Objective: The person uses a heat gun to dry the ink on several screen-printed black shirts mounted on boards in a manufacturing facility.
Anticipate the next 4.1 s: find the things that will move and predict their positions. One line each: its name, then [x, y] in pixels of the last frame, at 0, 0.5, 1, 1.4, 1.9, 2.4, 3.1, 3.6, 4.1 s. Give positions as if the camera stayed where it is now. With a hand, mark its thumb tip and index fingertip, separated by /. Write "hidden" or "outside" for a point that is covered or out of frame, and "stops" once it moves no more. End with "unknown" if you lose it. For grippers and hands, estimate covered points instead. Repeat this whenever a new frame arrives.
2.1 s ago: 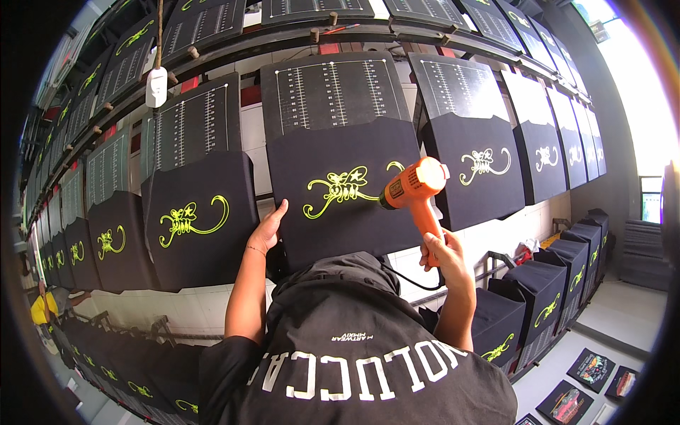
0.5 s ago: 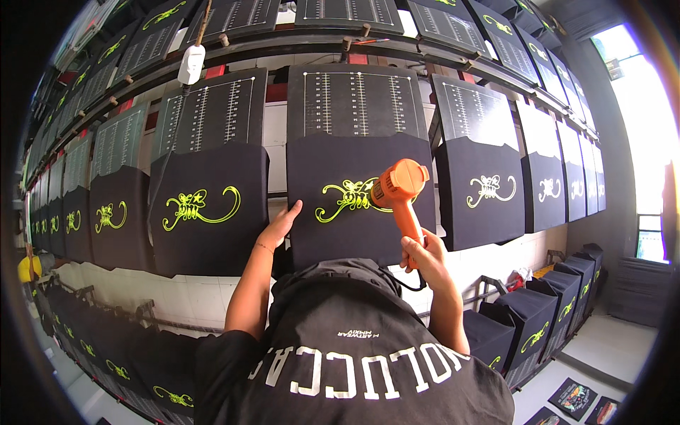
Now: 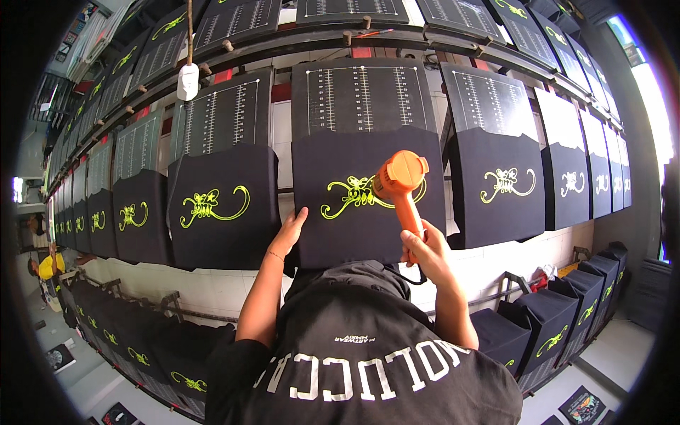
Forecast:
orange heat gun: [402, 183] [407, 178] [397, 172] [401, 165] [405, 166] [402, 185] [392, 178] [384, 173] [367, 168]
left hand: [306, 207]/[307, 203] [315, 211]/[296, 182] [312, 212]/[301, 185] [310, 211]/[302, 187] [304, 199]/[299, 178] stops
right hand: [405, 230]/[405, 233] [411, 223]/[407, 215] [398, 210]/[398, 206] [401, 201]/[400, 196] [403, 202]/[402, 200] [403, 221]/[401, 216] [394, 217]/[393, 210] [385, 212]/[385, 206] [369, 205]/[370, 200]

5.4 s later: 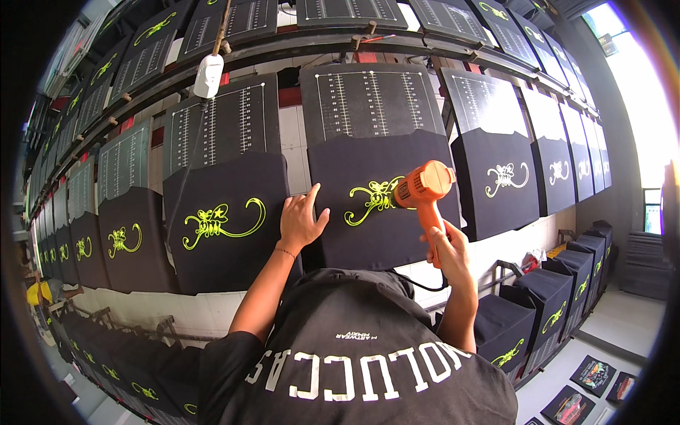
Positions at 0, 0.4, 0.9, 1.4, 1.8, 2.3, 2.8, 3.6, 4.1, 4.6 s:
orange heat gun: [426, 190] [436, 199] [420, 195] [419, 189] [409, 185] [408, 196] [399, 182] [373, 183] [372, 185] [394, 183]
left hand: [327, 210]/[317, 185] [327, 211]/[317, 184] [328, 210]/[317, 184] [328, 210]/[317, 184] [326, 210]/[318, 185] [328, 210]/[318, 185] [325, 221]/[313, 193] [327, 266]/[318, 235] [326, 266]/[318, 245] [326, 266]/[318, 247]
right hand: [432, 227]/[426, 220] [439, 234]/[433, 230] [427, 233]/[420, 228] [421, 229]/[417, 217] [415, 221]/[408, 216] [416, 232]/[410, 225] [405, 218]/[399, 216] [380, 222]/[377, 222] [377, 224]/[375, 217] [397, 219]/[393, 215]

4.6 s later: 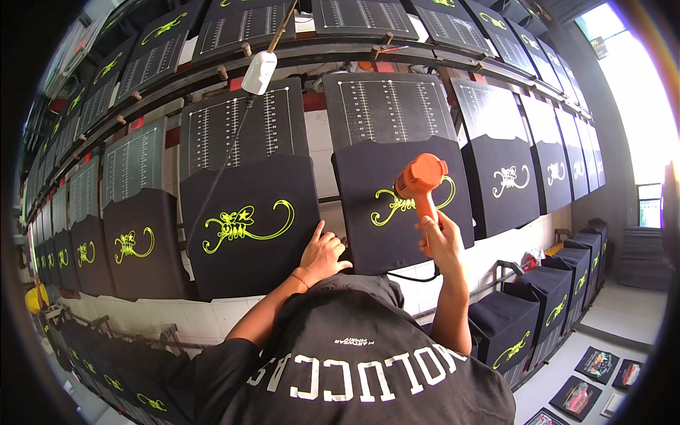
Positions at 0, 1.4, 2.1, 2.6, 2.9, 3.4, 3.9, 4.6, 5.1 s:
orange heat gun: [422, 184] [422, 197] [419, 210] [408, 215] [403, 209] [402, 206] [401, 207] [409, 211] [426, 191]
left hand: [351, 265]/[342, 248] [350, 266]/[341, 249] [350, 265]/[345, 236] [350, 265]/[353, 227] [350, 265]/[353, 227] [356, 267]/[351, 224] [355, 255]/[343, 219] [349, 237]/[331, 210] unknown
right hand: [426, 217]/[420, 214] [427, 230]/[421, 227] [425, 246]/[419, 242] [416, 251]/[411, 248] [412, 245]/[406, 238] [410, 242]/[404, 234] [411, 244]/[405, 236] [427, 237]/[419, 238] [437, 233]/[427, 215]

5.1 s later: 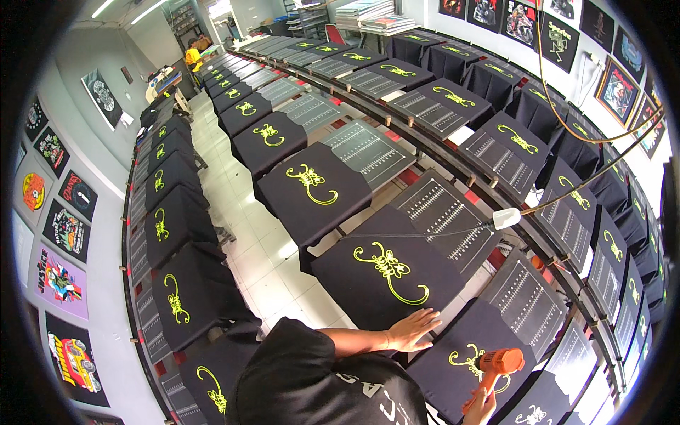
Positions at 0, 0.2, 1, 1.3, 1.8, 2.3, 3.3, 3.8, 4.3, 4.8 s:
orange heat gun: [497, 367] [502, 372] [506, 397] [514, 404] [527, 386] [517, 370] [492, 377] [472, 356] [445, 296] [442, 283]
power cord with white socket: [507, 218] [507, 218] [507, 218] [507, 218] [507, 218] [507, 218] [507, 218] [500, 214] [274, 71] [331, 112]
right hand: [474, 396]/[481, 382] [487, 392]/[488, 388] [488, 415]/[487, 410] [496, 418]/[494, 415] [508, 400]/[508, 395] [498, 389]/[497, 385] [477, 399]/[474, 392] [448, 375]/[450, 371] [415, 313]/[420, 310] [417, 301]/[413, 310]

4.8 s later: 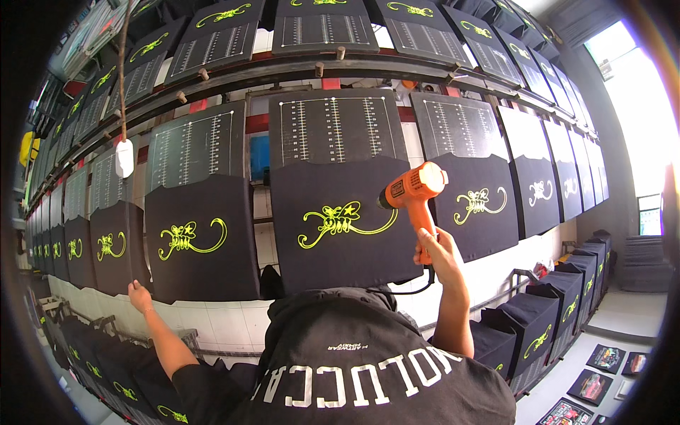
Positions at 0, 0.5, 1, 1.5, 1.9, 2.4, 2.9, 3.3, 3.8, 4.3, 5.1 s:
orange heat gun: [416, 192] [410, 195] [410, 195] [411, 192] [416, 191] [423, 198] [429, 203] [427, 209] [426, 213] [421, 222] [408, 228]
power cord with white socket: [124, 158] [177, 150] [162, 131] [170, 133] stops
left hand: [134, 280]/[131, 283] [151, 265]/[146, 265] [165, 233]/[154, 225] [183, 240]/[169, 228] [273, 295]/[275, 293] [278, 239]/[272, 227] [283, 210]/[264, 195] [283, 185]/[266, 170] stops
right hand: [419, 230]/[417, 236] [410, 235]/[411, 240] [409, 235]/[410, 240] [409, 231]/[410, 237] [412, 229]/[412, 236] [419, 234]/[419, 241] [423, 240]/[421, 247] [422, 244]/[419, 252] [418, 251]/[415, 259] [417, 258]/[414, 264] [406, 269]/[404, 275]

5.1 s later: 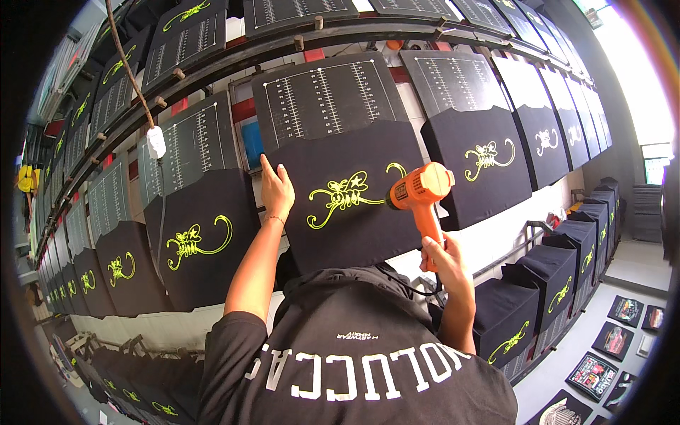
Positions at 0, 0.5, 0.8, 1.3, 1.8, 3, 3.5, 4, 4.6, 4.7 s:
orange heat gun: [422, 192] [413, 194] [403, 192] [391, 189] [384, 190] [380, 162] [386, 160] [380, 164] [389, 178] [392, 179]
left hand: [281, 165]/[261, 155] [280, 166]/[260, 154] [281, 166]/[261, 152] [281, 166]/[262, 152] [281, 166]/[262, 153] [290, 213]/[290, 206] [290, 214]/[295, 207] [291, 213]/[296, 207] [290, 212]/[298, 205] [291, 214]/[298, 210]
right hand: [426, 237]/[424, 244] [417, 239]/[416, 245] [410, 239]/[411, 244] [398, 237]/[398, 237] [394, 238]/[395, 237] [383, 205]/[387, 213] [388, 202]/[390, 210] [380, 209]/[383, 216] [393, 221]/[395, 226] [393, 224]/[396, 228]

